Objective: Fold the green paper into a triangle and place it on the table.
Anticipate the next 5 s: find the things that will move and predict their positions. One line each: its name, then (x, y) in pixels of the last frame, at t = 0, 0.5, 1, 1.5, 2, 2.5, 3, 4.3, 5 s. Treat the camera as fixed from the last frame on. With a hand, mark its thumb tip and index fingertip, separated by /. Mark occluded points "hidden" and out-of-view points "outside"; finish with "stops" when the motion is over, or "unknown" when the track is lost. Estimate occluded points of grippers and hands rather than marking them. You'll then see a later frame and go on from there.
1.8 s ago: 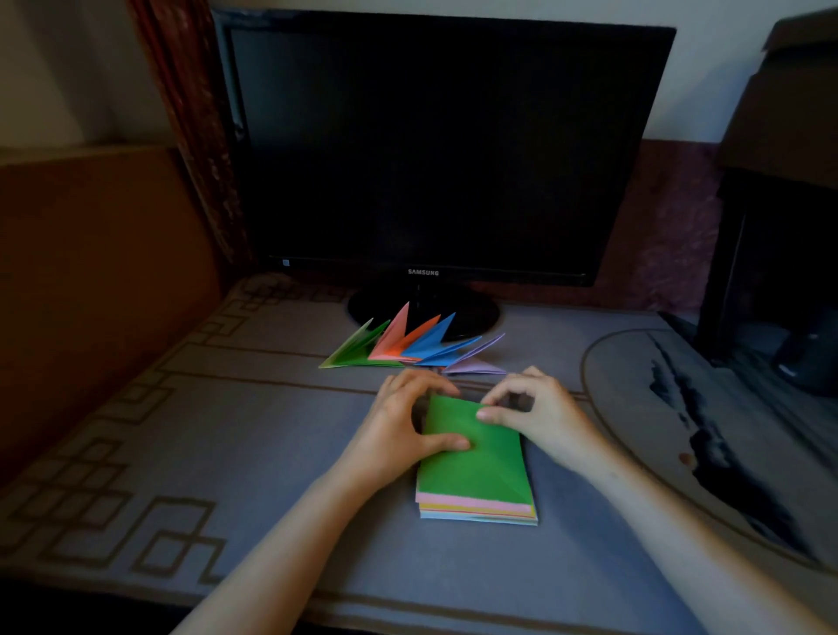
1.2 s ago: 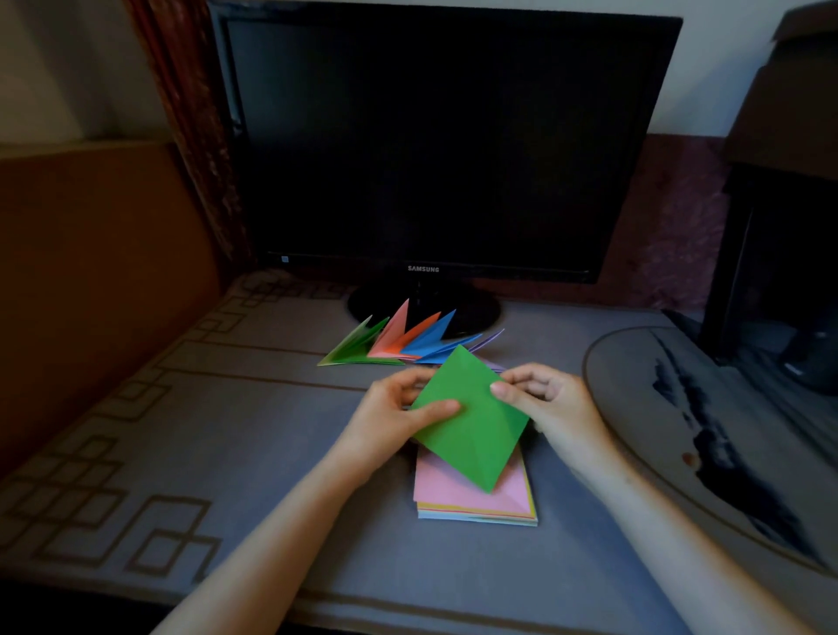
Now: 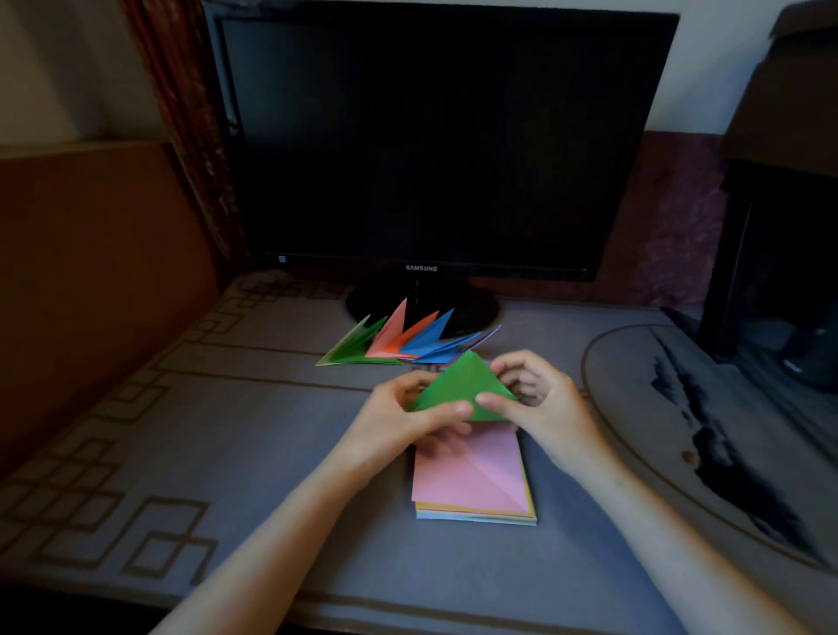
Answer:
green paper sheet: (466, 391) (467, 387) (484, 382) (468, 372) (456, 366) (440, 361) (456, 389) (479, 379) (454, 391)
left hand: (473, 402)/(463, 387) (461, 415)/(451, 402) (439, 395)/(442, 383) (472, 408)/(446, 374) (443, 390)/(433, 364) (424, 373)/(422, 365) (441, 392)/(448, 375) (456, 402)/(460, 389) (435, 372)/(449, 361)
right hand: (474, 403)/(488, 377) (466, 416)/(480, 398) (485, 409)/(497, 390) (470, 400)/(480, 385) (467, 416)/(468, 358) (474, 406)/(476, 338) (480, 412)/(474, 395) (465, 411)/(468, 399) (485, 381)/(475, 348)

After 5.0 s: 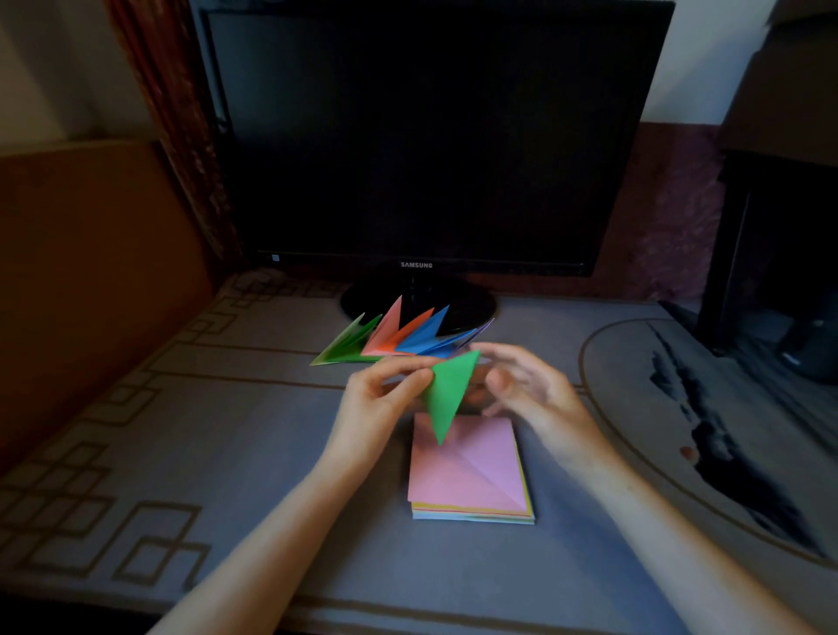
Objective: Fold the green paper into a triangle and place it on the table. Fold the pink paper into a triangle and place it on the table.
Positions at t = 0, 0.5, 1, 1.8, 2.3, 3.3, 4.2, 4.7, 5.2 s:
green paper sheet: (449, 389) (454, 423) (469, 402) (489, 369) (472, 366) (475, 352) stops
pink paper sheet: (466, 463) (466, 463) (466, 463) (466, 463) (462, 462) (457, 444) (443, 405) (455, 393) (455, 388)
left hand: (430, 370)/(444, 359) (457, 393)/(449, 367) (451, 406)/(445, 375) (447, 403)/(442, 389) (464, 444)/(450, 401) (461, 428)/(449, 377) (426, 379)/(431, 372) (448, 380)/(460, 383) (460, 416)/(449, 396)
right hand: (479, 379)/(470, 345) (464, 398)/(470, 399) (491, 396)/(481, 387) (527, 368)/(529, 368) (502, 356)/(501, 359) (466, 406)/(470, 401) (471, 461)/(448, 406) (468, 396)/(478, 383) (460, 417)/(470, 396)

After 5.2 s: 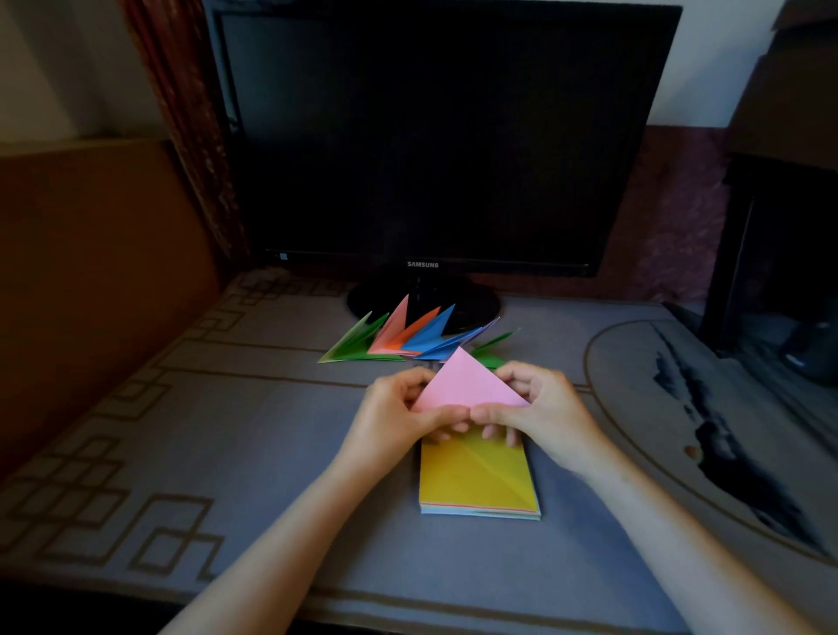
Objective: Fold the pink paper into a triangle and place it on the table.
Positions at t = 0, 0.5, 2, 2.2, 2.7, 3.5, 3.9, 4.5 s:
pink paper sheet: (465, 385) (472, 375) (445, 369) (453, 379) (462, 372) (473, 379) (459, 385) (471, 386)
left hand: (467, 413)/(457, 393) (446, 390)/(421, 385) (431, 374)/(432, 363) (441, 381)/(440, 363) (457, 383)/(466, 380) (462, 397)/(463, 375) (441, 373)/(453, 360) (462, 405)/(450, 362)
right hand: (468, 414)/(478, 394) (489, 395)/(489, 382) (500, 360)/(488, 334) (496, 404)/(465, 375) (480, 391)/(477, 392) (468, 406)/(473, 378) (461, 406)/(466, 363) (493, 379)/(488, 373)

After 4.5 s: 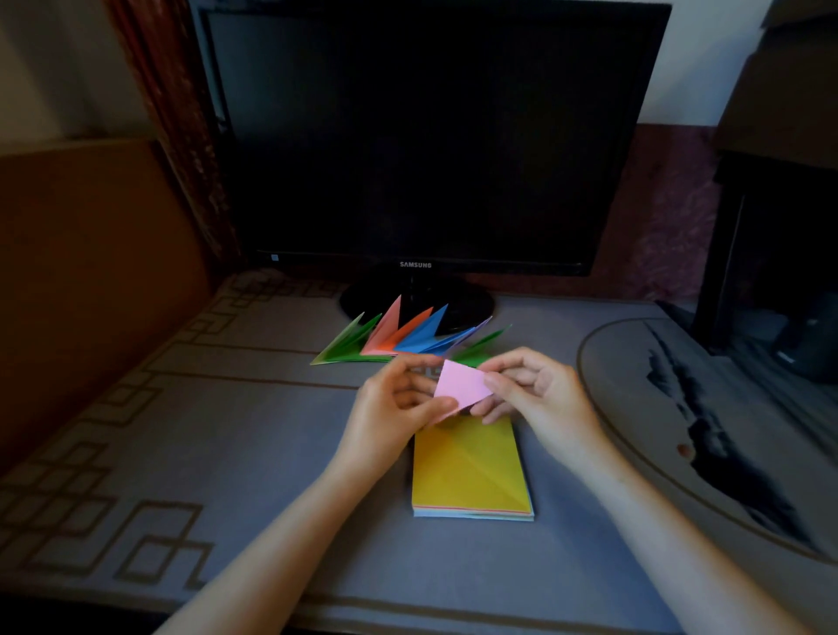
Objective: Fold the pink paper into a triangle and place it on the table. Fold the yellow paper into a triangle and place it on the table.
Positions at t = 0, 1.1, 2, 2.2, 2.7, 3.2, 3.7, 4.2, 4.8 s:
pink paper sheet: (462, 388) (488, 365) (503, 352) stops
yellow paper sheet: (470, 465) (470, 465) (463, 409) (461, 400) (457, 382) (461, 387) (480, 373) (485, 357) (443, 358)
left hand: (455, 406)/(443, 363) (473, 449)/(459, 400) (456, 404)/(447, 376) (445, 397)/(442, 382) (437, 390)/(447, 386) (458, 415)/(446, 403) (438, 388)/(426, 381) (455, 397)/(443, 375) (431, 374)/(424, 365)
right hand: (485, 379)/(481, 374) (511, 371)/(510, 336) (487, 386)/(496, 385) (489, 370)/(489, 364) (473, 415)/(469, 401) (466, 411)/(483, 366) (486, 399)/(497, 387) (481, 387)/(486, 374) (460, 409)/(467, 370)

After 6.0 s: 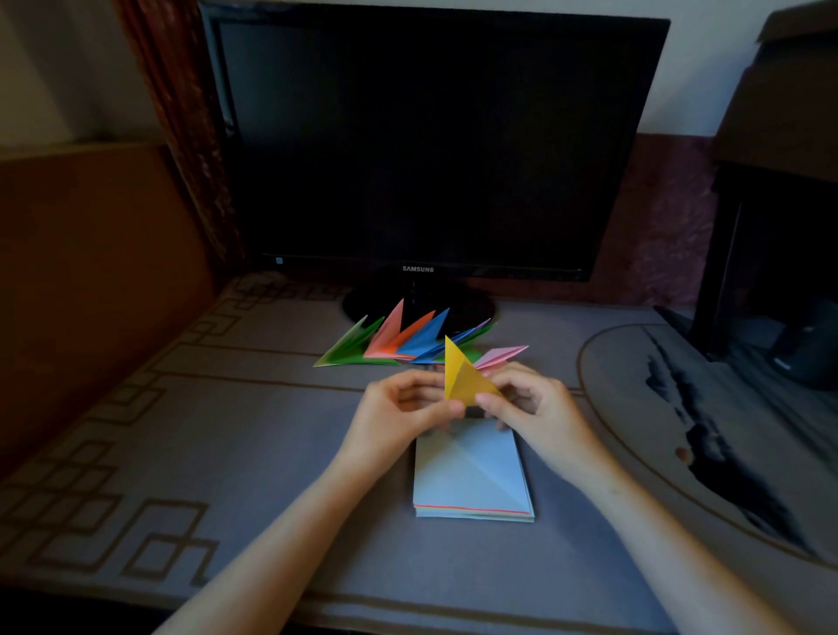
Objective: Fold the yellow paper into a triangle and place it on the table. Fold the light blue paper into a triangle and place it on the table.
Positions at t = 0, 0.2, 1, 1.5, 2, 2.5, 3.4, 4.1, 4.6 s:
yellow paper sheet: (462, 377) (465, 383) (455, 401) (524, 386) (507, 372) (507, 345) stops
light blue paper sheet: (471, 465) (471, 465) (471, 465) (471, 465) (471, 465) (468, 458) (455, 392) (467, 394) (481, 381)
left hand: (460, 405)/(456, 385) (456, 406)/(455, 394) (436, 382)/(452, 372) (461, 417)/(457, 390) (475, 452)/(458, 405) (477, 451)/(466, 402) (436, 389)/(439, 377) (462, 416)/(451, 403) (443, 395)/(432, 388)
right hand: (475, 399)/(475, 400) (465, 413)/(478, 371) (465, 413)/(463, 370) (541, 376)/(540, 370) (517, 389)/(521, 362) (466, 426)/(468, 408) (469, 460)/(452, 388) (477, 405)/(489, 365) (486, 401)/(496, 393)

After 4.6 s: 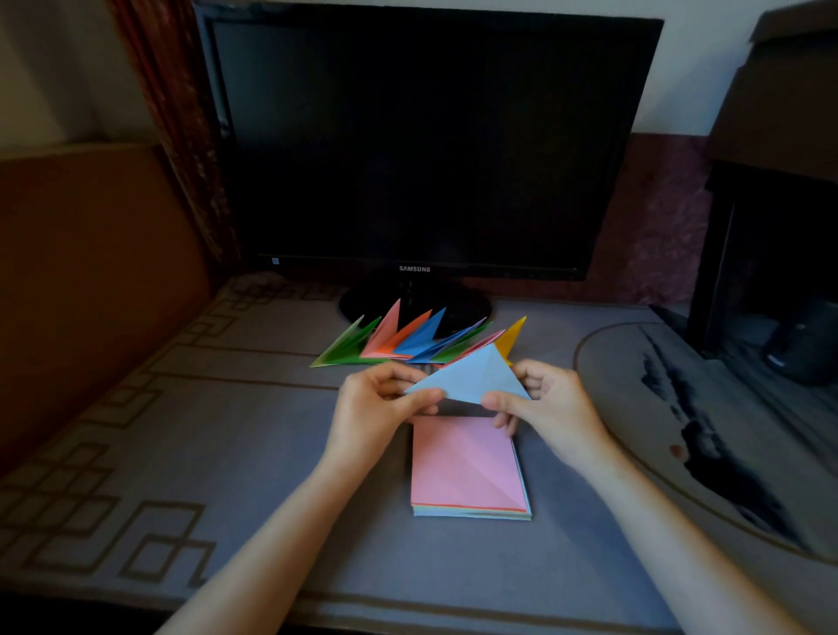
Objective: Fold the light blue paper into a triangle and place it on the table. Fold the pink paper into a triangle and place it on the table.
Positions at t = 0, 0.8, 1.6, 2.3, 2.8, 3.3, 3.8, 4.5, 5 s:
light blue paper sheet: (477, 380) (462, 374) (439, 374) (458, 375) (464, 385) (463, 381) (455, 408) (520, 361) (508, 376)
left hand: (440, 394)/(429, 388) (457, 399)/(447, 380) (426, 378)/(425, 365) (470, 406)/(460, 389) (462, 409)/(460, 401) (445, 386)/(449, 378) (455, 396)/(449, 360) (427, 393)/(433, 374) (475, 454)/(458, 403)
right hand: (483, 400)/(492, 392) (461, 405)/(465, 393) (497, 371)/(483, 349) (473, 394)/(470, 394) (461, 410)/(468, 373) (457, 416)/(460, 357) (476, 393)/(477, 384) (558, 364)/(540, 357) (516, 387)/(516, 363)

